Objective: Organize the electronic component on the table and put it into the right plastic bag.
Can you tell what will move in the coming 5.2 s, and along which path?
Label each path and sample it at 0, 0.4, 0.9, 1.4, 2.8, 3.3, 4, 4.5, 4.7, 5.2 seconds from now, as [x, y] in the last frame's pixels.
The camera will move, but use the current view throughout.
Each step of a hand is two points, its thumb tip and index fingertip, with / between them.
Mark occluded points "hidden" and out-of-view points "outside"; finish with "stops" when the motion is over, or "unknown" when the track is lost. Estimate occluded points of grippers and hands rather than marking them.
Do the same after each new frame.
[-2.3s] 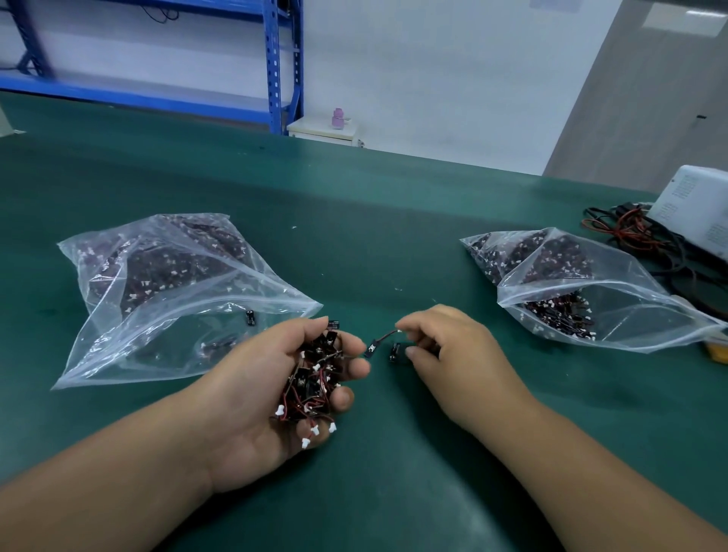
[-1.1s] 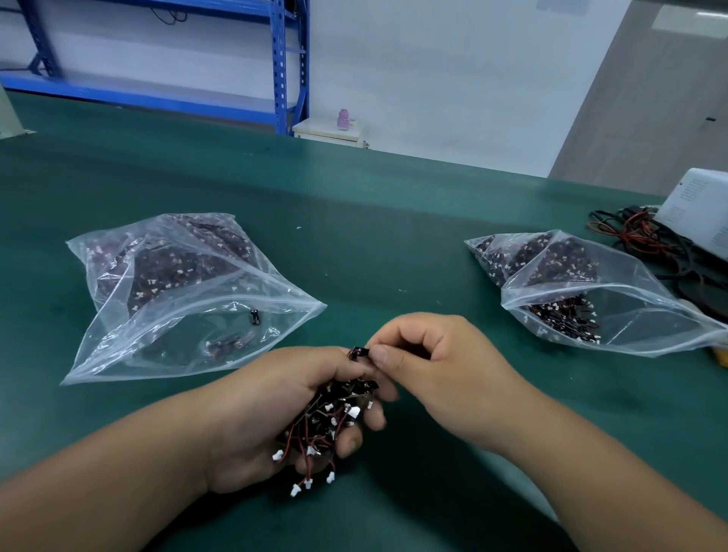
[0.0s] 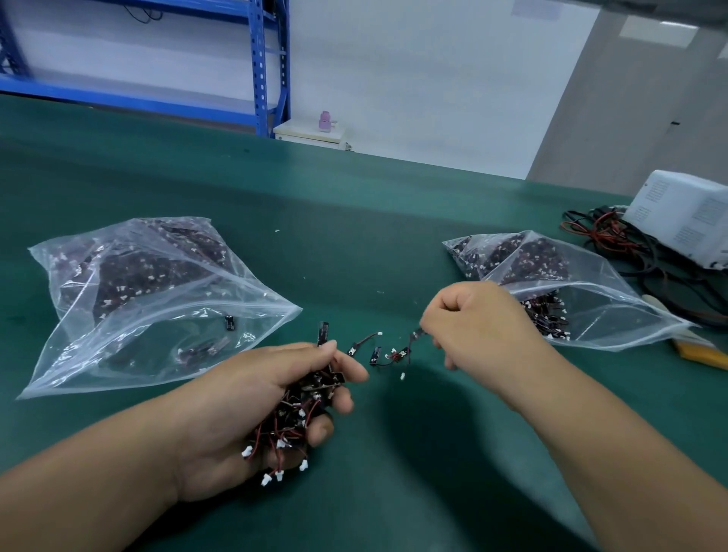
bunch of wired electronic components: [293, 415] [296, 419] [289, 446] [282, 385] [283, 397] [292, 404] [283, 409] stops
small black wired component: [417, 335] [421, 350] [421, 350] [421, 350] hidden hidden hidden hidden hidden hidden
small black wired component: [323, 332] [313, 338] [361, 327] [449, 350] hidden hidden hidden hidden hidden hidden
small black wired component: hidden hidden hidden hidden [333, 354] [336, 367] [383, 317] hidden hidden hidden
small black wired component: hidden hidden hidden hidden hidden hidden hidden hidden [349, 349] [379, 326]
left hand: [347, 356]/[361, 377] [340, 350]/[354, 374] [351, 368]/[357, 392] [303, 349]/[336, 351] [322, 353]/[335, 355] [336, 358]/[330, 363] [330, 362]/[334, 359] [344, 362]/[324, 362] [343, 361]/[334, 360] [339, 355]/[335, 364]
right hand: [437, 322]/[433, 328] [415, 313]/[411, 322] [361, 310]/[361, 323] [442, 334]/[443, 346] [473, 361]/[466, 369] [355, 344]/[381, 356] [383, 319]/[401, 340] [321, 374]/[349, 375] [353, 344]/[372, 361] [384, 322]/[394, 335]

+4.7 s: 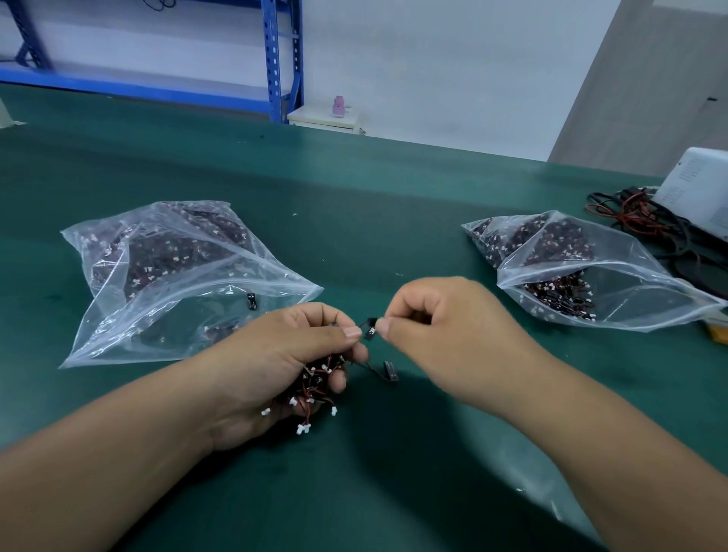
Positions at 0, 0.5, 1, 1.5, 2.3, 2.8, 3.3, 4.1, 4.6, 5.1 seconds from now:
bunch of wired electronic components: [312, 387] [311, 387] [309, 385] [310, 385] [309, 387] [310, 394] [314, 402] [311, 394] stops
small black wired component: [372, 326] [401, 303] [381, 309] [404, 296] [402, 315] [383, 317] [405, 327] [407, 356] stops
small tangle of black wired components: hidden [366, 323] [366, 325] [370, 323] [372, 328] [369, 331] [380, 331] [373, 328] [382, 318] [387, 307]
left hand: [367, 336]/[357, 336] [363, 331]/[359, 339] [364, 334]/[363, 337] [362, 332]/[357, 342] [354, 332]/[355, 333] [359, 336]/[357, 340] [371, 341]/[363, 342] [367, 338]/[369, 337] [365, 347]/[374, 340] [365, 339]/[361, 348]
right hand: [376, 320]/[395, 337] [407, 300]/[417, 313] [389, 301]/[395, 320] [418, 286]/[423, 305] [416, 302]/[423, 321] [393, 305]/[404, 325] [420, 317]/[420, 325] [379, 324]/[387, 333] [381, 314]/[390, 330] [402, 292]/[400, 307]

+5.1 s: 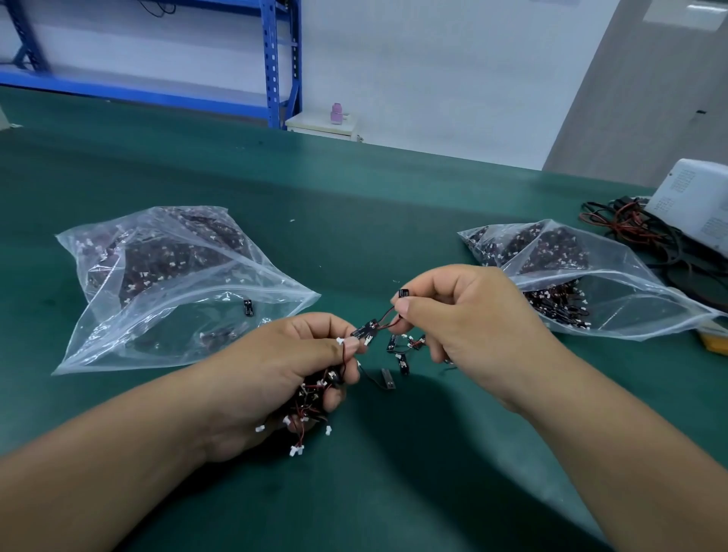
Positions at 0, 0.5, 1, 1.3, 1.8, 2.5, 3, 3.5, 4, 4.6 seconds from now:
bunch of wired electronic components: [307, 403] [295, 371] [301, 373] [296, 384] [294, 381] [295, 378] stops
small tangle of black wired components: [384, 315] [418, 341] [450, 365] [451, 367] [451, 367] [451, 367] [451, 367] [451, 367] [449, 365] [441, 377]
left hand: [363, 347]/[358, 356] [329, 315]/[347, 333] [334, 366]/[350, 333] [333, 359]/[350, 342] [333, 356]/[344, 336] [333, 356]/[347, 334] [334, 349]/[347, 333] stops
right hand: [399, 300]/[397, 315] [413, 340]/[407, 333] [427, 322]/[431, 329] [439, 315]/[443, 321] [430, 363]/[445, 327] [446, 325]/[445, 330] [446, 318]/[441, 323] [447, 324]/[433, 327] [433, 346]/[449, 352] [424, 295]/[413, 327]

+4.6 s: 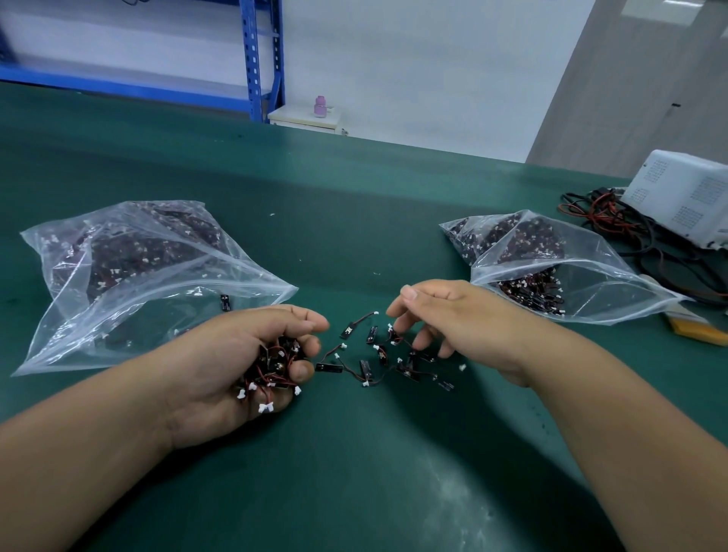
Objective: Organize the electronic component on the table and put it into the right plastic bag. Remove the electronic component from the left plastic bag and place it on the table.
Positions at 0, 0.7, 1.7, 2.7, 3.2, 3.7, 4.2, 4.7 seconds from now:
bunch of wired electronic components: [270, 369] [270, 369] [262, 353] [285, 346] [313, 332] [331, 342] [330, 337] [309, 343]
left hand: [309, 342]/[324, 326] [309, 340]/[323, 323] [310, 318]/[305, 313] [273, 276]/[316, 306] [309, 341]/[336, 312] [326, 312]/[335, 318] [347, 325]/[350, 331] [326, 306]/[350, 326]
right hand: [401, 287]/[391, 318] [431, 321]/[413, 318] [337, 335]/[359, 340] [515, 245]/[512, 268] [524, 250]/[538, 278] [307, 361]/[309, 303] [327, 341]/[325, 322] [322, 339]/[333, 341]

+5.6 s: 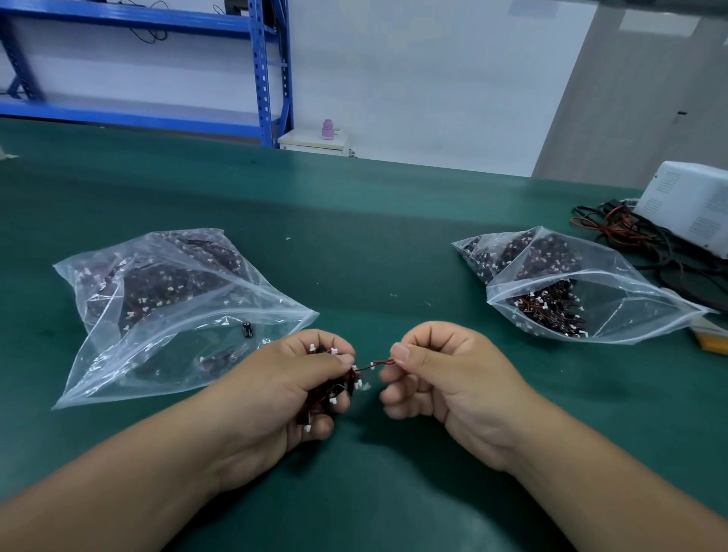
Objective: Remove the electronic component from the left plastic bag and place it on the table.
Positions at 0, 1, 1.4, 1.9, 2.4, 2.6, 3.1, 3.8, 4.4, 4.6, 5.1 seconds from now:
bunch of wired electronic components: [330, 389] [315, 376] [312, 373] [316, 374] [316, 377] [316, 378] [320, 379] [320, 384] [332, 388] [335, 380] [327, 392]
small black wired component: hidden hidden hidden [371, 388] [371, 388] [371, 388] [387, 354] stops
small black wired component: [383, 363] [402, 349] [402, 316] [407, 339] [408, 348] stops
small black wired component: hidden hidden hidden hidden hidden hidden hidden hidden hidden [365, 366] [388, 357]
left hand: [356, 361]/[354, 356] [335, 357]/[345, 341] [340, 349]/[338, 345] [342, 346]/[344, 345] [346, 350]/[342, 350] [344, 350]/[342, 348] [347, 352]/[347, 351] [349, 363]/[363, 351] [357, 366]/[375, 354] [361, 370]/[377, 357] [356, 370]/[368, 364]
right hand: [389, 354]/[398, 361] [402, 356]/[385, 339] [406, 313]/[403, 328] [403, 325]/[421, 349] [422, 304]/[410, 336] [411, 356]/[390, 358] [384, 369]/[376, 370] [415, 356]/[408, 343] [385, 358]/[390, 366] [363, 379]/[360, 365] [404, 365]/[386, 359]

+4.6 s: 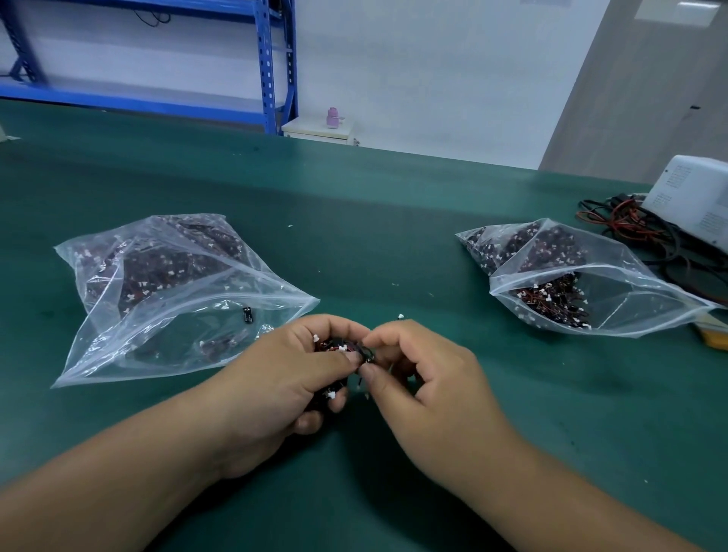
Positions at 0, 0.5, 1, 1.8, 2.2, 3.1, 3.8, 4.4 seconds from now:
bunch of wired electronic components: [334, 366] [326, 378] [315, 376] [314, 369] [313, 365] [324, 389] [309, 354] [327, 377]
small black wired component: [365, 353] [388, 344] [452, 308] [445, 307] [420, 341] [420, 341] [420, 341] hidden
left hand: [361, 357]/[377, 345] [355, 357]/[368, 351] [345, 350]/[355, 339] [343, 352]/[354, 337] [337, 344]/[351, 332] [356, 369]/[366, 361] [333, 320]/[346, 329] [360, 351]/[365, 351]
right hand: [363, 366]/[360, 351] [405, 353]/[386, 346] [460, 318]/[451, 307] [449, 317]/[441, 297] [450, 328]/[440, 310] [370, 363]/[376, 370] [446, 310]/[451, 320] [398, 343]/[392, 336]

